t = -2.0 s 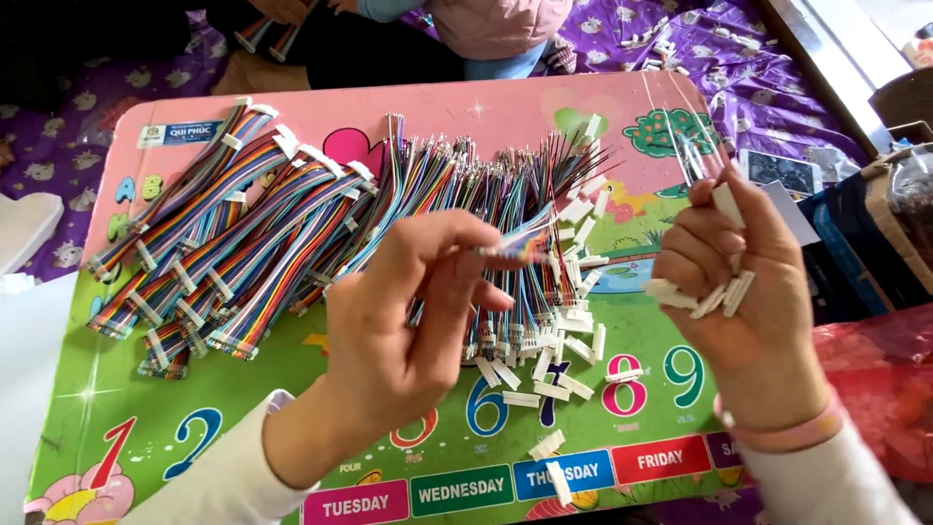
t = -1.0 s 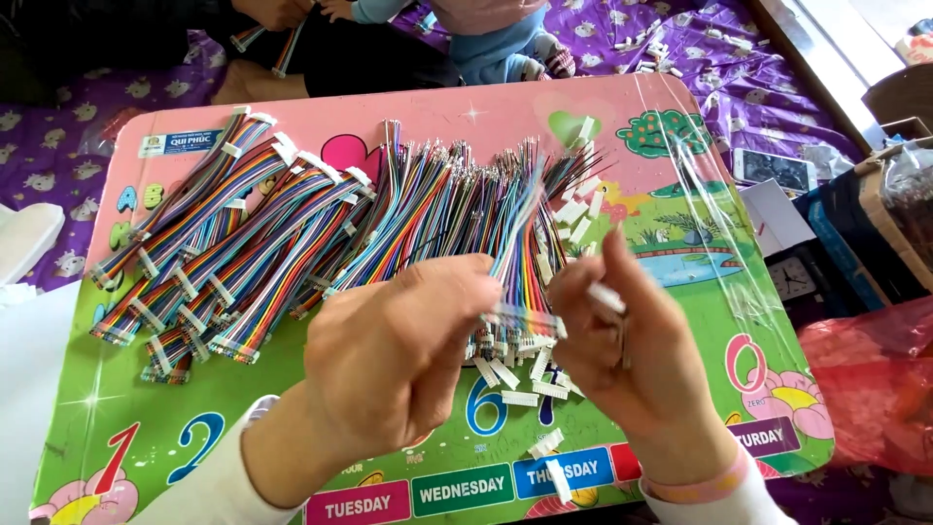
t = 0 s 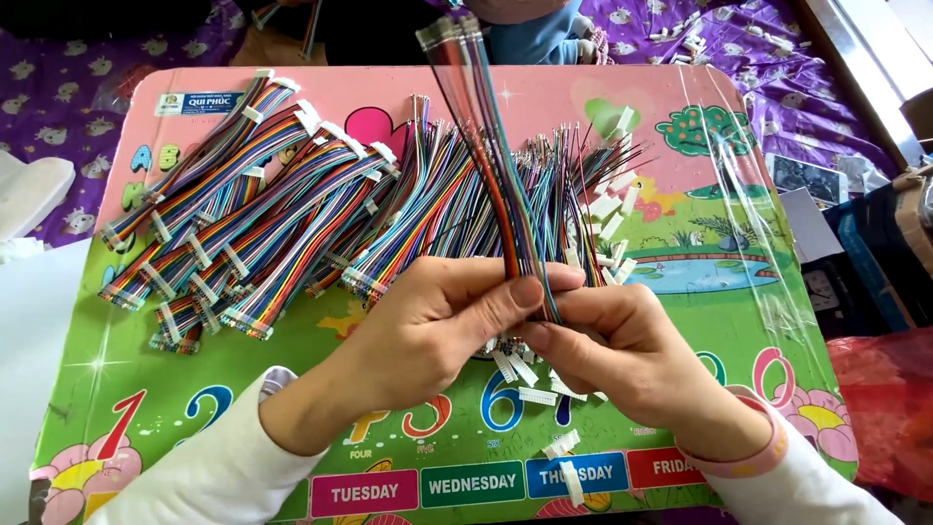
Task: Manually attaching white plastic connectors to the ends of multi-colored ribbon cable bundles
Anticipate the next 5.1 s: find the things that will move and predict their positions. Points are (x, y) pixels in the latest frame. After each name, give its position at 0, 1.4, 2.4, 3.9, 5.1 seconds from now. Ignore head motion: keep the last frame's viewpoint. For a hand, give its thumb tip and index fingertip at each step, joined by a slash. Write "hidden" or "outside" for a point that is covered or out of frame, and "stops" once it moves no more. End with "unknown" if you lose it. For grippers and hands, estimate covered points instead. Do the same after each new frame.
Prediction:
rainbow ribbon cable: (504, 190) (506, 389) (501, 388) (502, 400) (516, 332)
handful of white plastic connectors: hidden hidden (624, 303) hidden (594, 290)
left hand: (533, 297)/(575, 287) (559, 342)/(579, 341) (552, 340)/(569, 335) (559, 341)/(574, 337) (555, 355)/(550, 372)
right hand: (540, 337)/(522, 344) (577, 296)/(549, 297) (578, 316)/(560, 297) (563, 310)/(535, 297) (623, 242)/(550, 210)

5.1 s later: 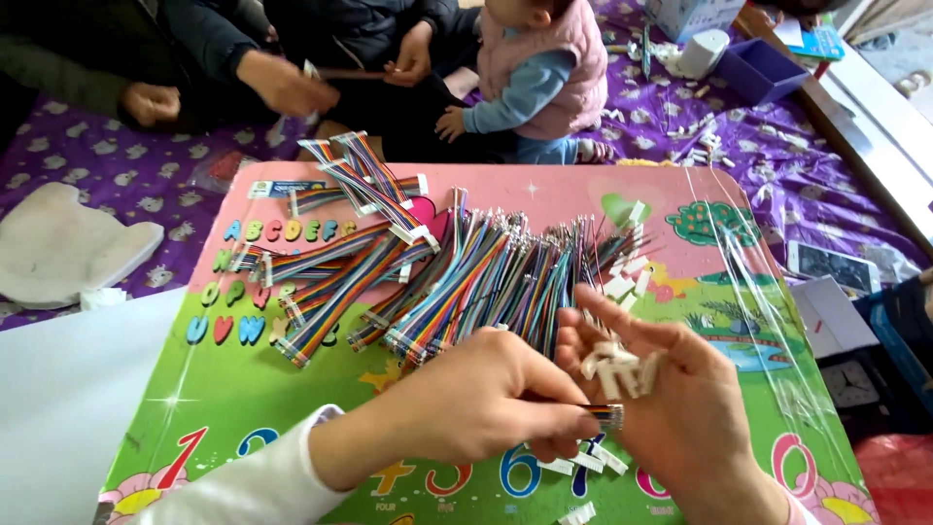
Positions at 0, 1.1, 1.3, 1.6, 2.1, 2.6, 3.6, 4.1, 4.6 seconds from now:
rainbow ribbon cable: (547, 405) (509, 400) (492, 399) (486, 409) (490, 431) (488, 436) (482, 441) (460, 430) (462, 432)
handful of white plastic connectors: (618, 370) (604, 402) (617, 401) (621, 411) (624, 426) (626, 419) (621, 411) (637, 400) (635, 400)
white plastic connector: hidden hidden hidden (589, 366) (563, 381) (557, 397) (553, 402) (567, 397) (567, 398)
left hand: (582, 430)/(577, 446) (553, 399)/(564, 415) (548, 384)/(563, 395) (538, 397)/(548, 410) (554, 423)/(560, 439) (544, 432)/(554, 443) (545, 441)/(550, 457) (531, 422)/(531, 438) (535, 426)/(526, 446)
right hand: (645, 328)/(578, 294) (594, 374)/(551, 338) (603, 364)/(566, 343) (604, 370)/(572, 344) (596, 378)/(550, 363) (570, 430)/(546, 397) (580, 421)/(546, 401) (585, 407)/(557, 378) (586, 409)/(559, 381)

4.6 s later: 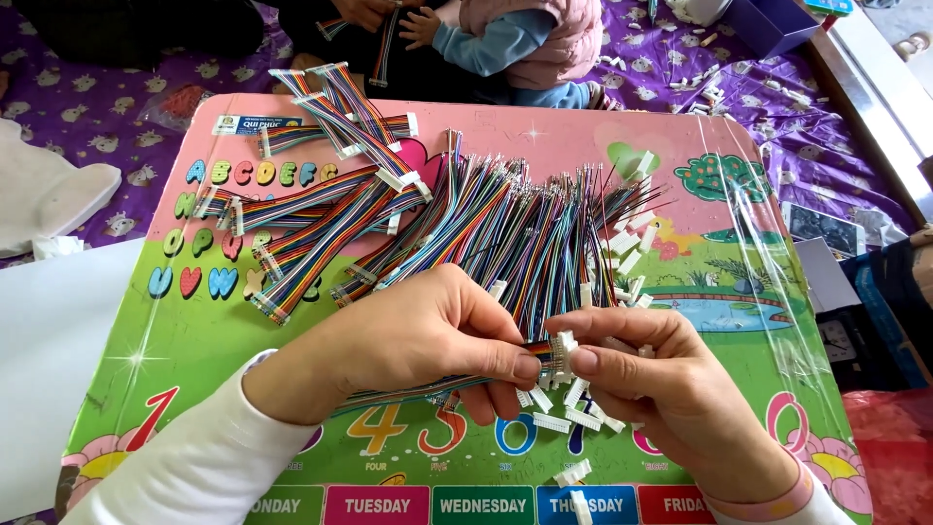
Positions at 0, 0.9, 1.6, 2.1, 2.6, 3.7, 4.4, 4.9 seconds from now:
rainbow ribbon cable: (452, 382) (457, 388) (453, 386) (452, 382) (453, 383) (507, 335) (499, 337) (447, 340)
handful of white plastic connectors: (636, 350) (631, 349) (630, 351) (631, 352) (629, 350) (616, 348) stops
white plastic connector: (564, 349) (563, 351) (560, 349) (558, 353) (559, 350) (557, 330) stops
left hand: (531, 376)/(520, 396) (528, 381)/(523, 400) (529, 375)/(519, 391) (524, 371)/(514, 391) (526, 378)/(518, 389) (535, 346)/(523, 362) (528, 347)/(512, 383) (532, 335)/(515, 351)
right hand: (584, 359)/(556, 331) (580, 362)/(555, 334) (580, 357)/(556, 323) (577, 362)/(557, 333) (580, 359)/(559, 333) (569, 341)/(559, 312) (560, 354)/(548, 321) (556, 347)/(543, 320)

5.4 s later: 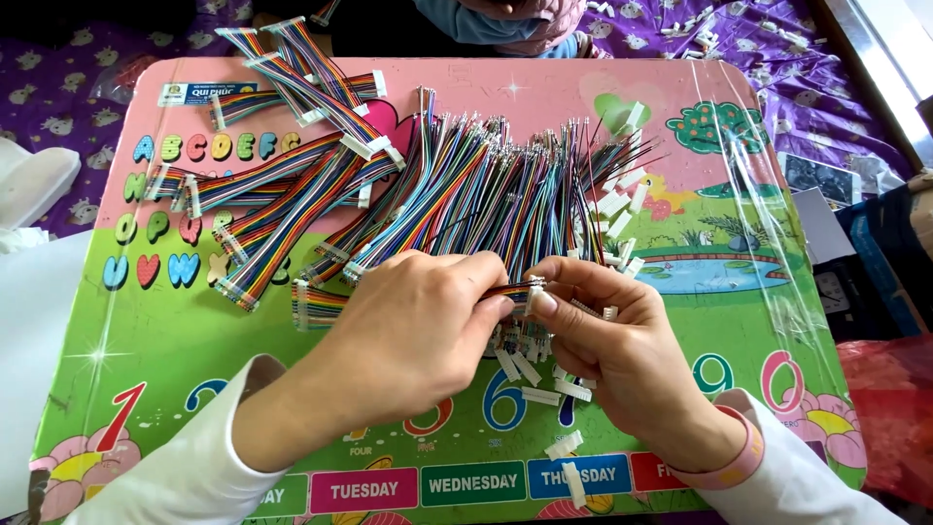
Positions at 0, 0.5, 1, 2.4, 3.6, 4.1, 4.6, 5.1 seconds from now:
rainbow ribbon cable: (420, 303) (424, 304) (433, 302) (433, 305) (471, 333) (467, 334) (469, 335) (457, 322)
white plastic connector: (535, 290) (540, 290) (540, 295) (536, 302) (539, 308) (533, 314) stops
left hand: (499, 305)/(488, 305) (506, 310)/(493, 305) (515, 300)/(500, 314) (506, 300)/(498, 318) (498, 308)/(512, 314) (498, 318)/(497, 336) (496, 323)/(502, 333) (500, 315)/(507, 325)
right hand: (546, 303)/(533, 279) (553, 297)/(541, 279) (553, 301)/(540, 280) (547, 311)/(535, 286) (556, 315)/(543, 285) (552, 321)/(537, 294) (551, 323)/(538, 296) (543, 323)/(531, 296)

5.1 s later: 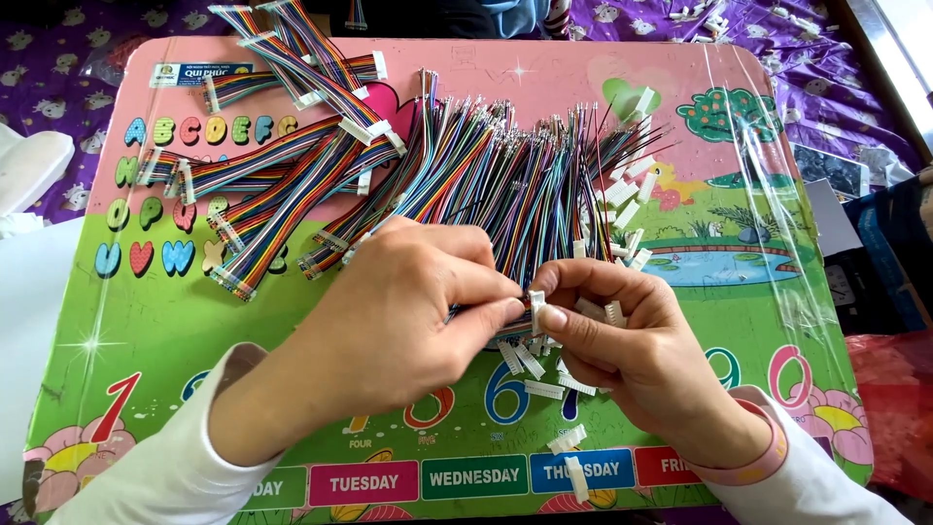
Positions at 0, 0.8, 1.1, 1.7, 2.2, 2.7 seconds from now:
rainbow ribbon cable: (466, 318) (466, 311) (443, 304) (309, 157) (281, 194) (281, 194)
handful of white plastic connectors: (604, 312) (610, 307) (606, 306) (627, 300) hidden hidden
white plastic connector: (538, 311) (548, 297) (544, 294) (336, 108) (314, 90) (314, 90)
rainbow ribbon cable: hidden hidden hidden hidden (549, 253) (652, 167)
left hand: (509, 310)/(515, 320) (520, 295)/(520, 298) (508, 284)/(493, 298) (337, 151)/(336, 120) (509, 328)/(503, 324) (570, 337)/(557, 250)
right hand: (551, 318)/(539, 290) (561, 305)/(548, 281) (554, 300)/(542, 277) (617, 237)/(582, 238) (560, 320)/(509, 320) (593, 325)/(560, 295)

